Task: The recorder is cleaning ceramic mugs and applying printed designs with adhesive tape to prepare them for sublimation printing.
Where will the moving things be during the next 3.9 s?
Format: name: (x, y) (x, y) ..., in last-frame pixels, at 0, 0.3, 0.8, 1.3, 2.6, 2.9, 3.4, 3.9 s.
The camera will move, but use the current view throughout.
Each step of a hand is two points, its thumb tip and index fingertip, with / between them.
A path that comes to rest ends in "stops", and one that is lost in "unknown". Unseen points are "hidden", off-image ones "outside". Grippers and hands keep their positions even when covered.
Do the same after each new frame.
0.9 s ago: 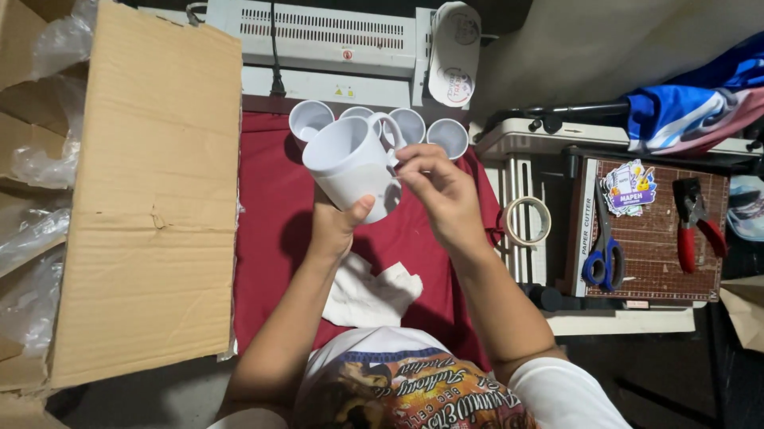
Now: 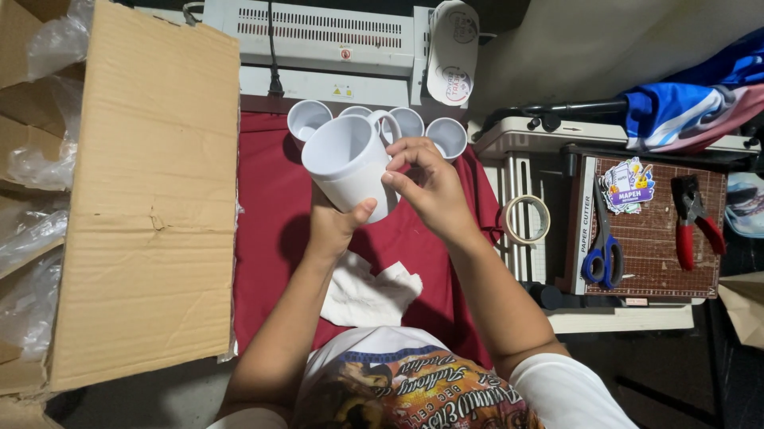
white ceramic mug: (351, 168) (356, 174) (372, 191) (396, 219) (241, 152) (235, 135) (253, 130) (255, 121)
left hand: (372, 200)/(346, 156) (374, 212)/(346, 161) (382, 231)/(366, 178) (390, 236)/(374, 201) (235, 170)/(236, 170) (236, 152)/(252, 166) (259, 148)/(271, 160) (303, 183)/(293, 178)
right hand: (386, 176)/(391, 171) (391, 186)/(407, 158) (422, 180)/(427, 175) (421, 209)/(423, 215) (284, 182)/(282, 164) (289, 188)/(287, 173) (339, 196)/(341, 186) (487, 210)/(490, 202)

